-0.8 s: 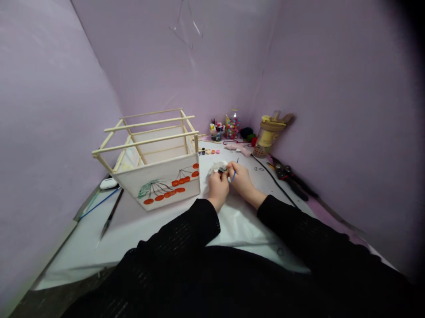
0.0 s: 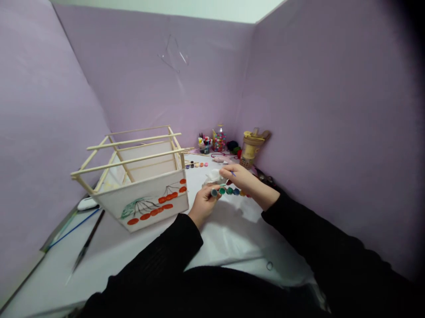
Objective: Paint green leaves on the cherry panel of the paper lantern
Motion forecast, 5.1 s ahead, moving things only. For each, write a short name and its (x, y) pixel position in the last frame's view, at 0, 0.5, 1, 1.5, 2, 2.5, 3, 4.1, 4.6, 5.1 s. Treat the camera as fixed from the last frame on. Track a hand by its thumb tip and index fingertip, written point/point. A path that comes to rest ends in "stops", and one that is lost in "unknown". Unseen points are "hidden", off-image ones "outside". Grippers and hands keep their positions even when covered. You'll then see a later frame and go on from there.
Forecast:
blue paintbrush: (235, 182) (244, 180) (257, 171) (263, 175) (272, 172) (264, 168) (259, 177) (242, 184) (238, 184) (234, 184)
strip of green, blue, yellow and red paint pots: (230, 191) (224, 185) (241, 169) (248, 171) (257, 162) (248, 161) (242, 173) (230, 188) (227, 188) (221, 189)
crumpled white tissue: (214, 178) (214, 178) (214, 178) (210, 178) (224, 173) stops
left hand: (222, 191)/(225, 190) (216, 187)/(217, 185) (223, 205)/(226, 205) (213, 193)/(214, 196) (252, 210)/(250, 211) (285, 280)/(275, 278) outside/(3, 224) (26, 242)/(28, 237) (41, 236)/(32, 242) (71, 238)/(61, 238)

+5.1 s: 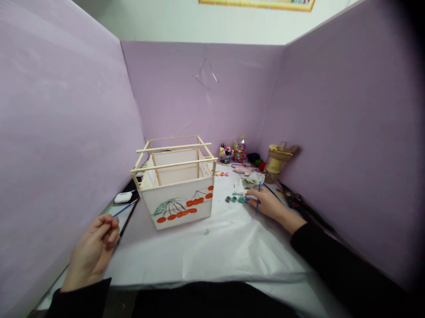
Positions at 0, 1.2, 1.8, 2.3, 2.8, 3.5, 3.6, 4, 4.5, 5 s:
paper lantern with cherry panel: (177, 184) (182, 173) (179, 168) (178, 158) stops
blue paintbrush: (258, 196) (188, 127) (184, 121) (273, 155) (254, 185) (247, 191) stops
left hand: (117, 224)/(111, 223) (152, 230)/(153, 217) (185, 197)/(183, 201) (184, 184)/(185, 190) stops
right hand: (249, 200)/(246, 195) (183, 134)/(184, 136) (179, 128)/(180, 128) (278, 151)/(253, 146) (248, 187)/(248, 189) (240, 195)/(239, 197) stops

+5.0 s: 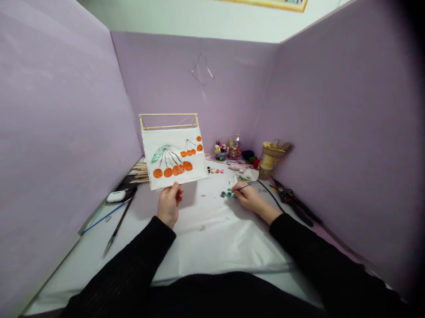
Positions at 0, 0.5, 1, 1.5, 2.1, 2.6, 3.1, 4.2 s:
blue paintbrush: (242, 187) (242, 186) (241, 186) (241, 184) (261, 127) (194, 152) stops
left hand: (179, 182)/(179, 187) (179, 182)/(179, 188) (180, 182)/(179, 188) (180, 182)/(179, 188) (179, 184)/(181, 194) stops
right hand: (236, 191)/(232, 193) (237, 190)/(233, 192) (237, 190)/(234, 192) (235, 189)/(234, 191) (238, 132)/(237, 138) (186, 152)/(186, 154) stops

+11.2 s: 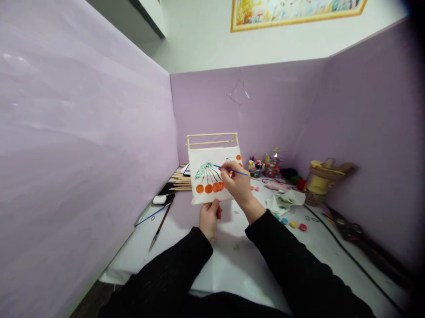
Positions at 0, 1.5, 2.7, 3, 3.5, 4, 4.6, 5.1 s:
blue paintbrush: (230, 170) (236, 166) (291, 199) (283, 198) (276, 202) (277, 200) (278, 201) (286, 197)
right hand: (225, 171)/(222, 170) (230, 168)/(225, 168) (284, 199)/(284, 202) (276, 202)/(277, 207) (272, 206)/(276, 212) (272, 205)/(275, 211) (272, 205)/(272, 209) (278, 199)/(278, 203)

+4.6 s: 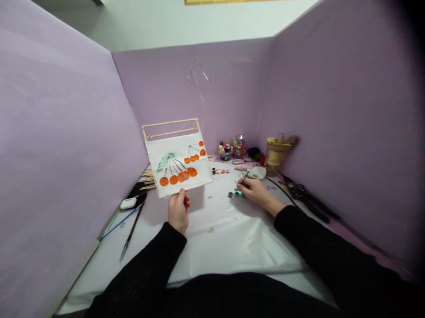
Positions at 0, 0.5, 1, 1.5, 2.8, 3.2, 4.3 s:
blue paintbrush: (243, 180) (249, 176) (253, 141) (201, 150) (196, 156) (198, 155) (199, 155)
right hand: (238, 185)/(239, 188) (242, 179)/(243, 182) (240, 145)/(242, 149) (190, 150)/(190, 152) (187, 157)/(187, 160) (188, 156)/(189, 159) (190, 156)/(190, 158)

